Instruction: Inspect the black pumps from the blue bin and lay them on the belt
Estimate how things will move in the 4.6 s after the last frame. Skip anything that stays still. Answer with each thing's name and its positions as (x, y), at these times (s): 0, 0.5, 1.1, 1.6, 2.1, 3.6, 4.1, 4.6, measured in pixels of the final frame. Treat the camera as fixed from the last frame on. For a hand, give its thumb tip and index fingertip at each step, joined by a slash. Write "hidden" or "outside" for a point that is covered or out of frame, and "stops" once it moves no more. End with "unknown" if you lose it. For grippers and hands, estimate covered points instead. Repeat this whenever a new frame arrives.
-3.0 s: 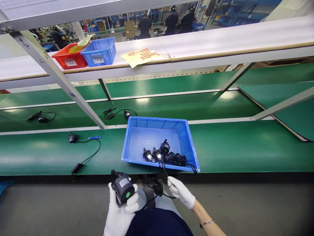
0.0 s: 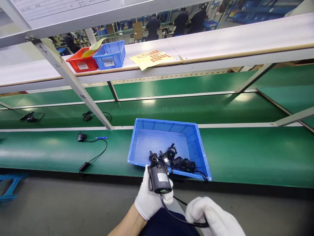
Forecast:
black pump with cable: (159, 178) (182, 186) (179, 189) (184, 203) (180, 215) hidden (167, 78) (162, 93)
left hand: (148, 165)/(168, 178) (180, 221)/(160, 164) (178, 227)/(158, 164) outside/(158, 167) outside/(157, 168) (134, 184)/(137, 200) (129, 108)/(128, 106) unknown

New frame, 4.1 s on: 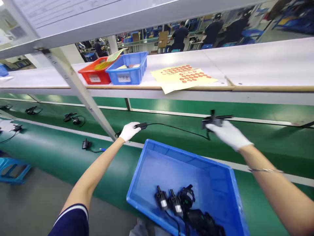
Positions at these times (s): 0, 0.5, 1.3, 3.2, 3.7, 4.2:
black pump with cable: (213, 123) (188, 121) outside stops
black pump with cable: (186, 197) (186, 197) (187, 191) outside outside outside
right hand: (207, 123)/(209, 126) (178, 132)/(181, 131) (198, 198)/(200, 201) unknown

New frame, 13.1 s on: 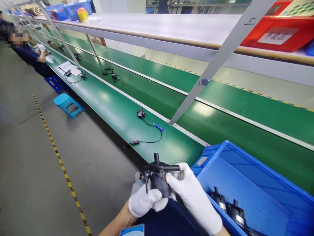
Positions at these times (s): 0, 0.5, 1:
black pump with cable: (159, 179) (138, 187) (107, 197)
small round red sticker: (166, 178) (145, 186) hidden
left hand: (160, 192)/(170, 199) (134, 200)/(155, 198) unknown
right hand: (166, 171)/(174, 172) (149, 174)/(158, 187) (114, 177)/(129, 192)

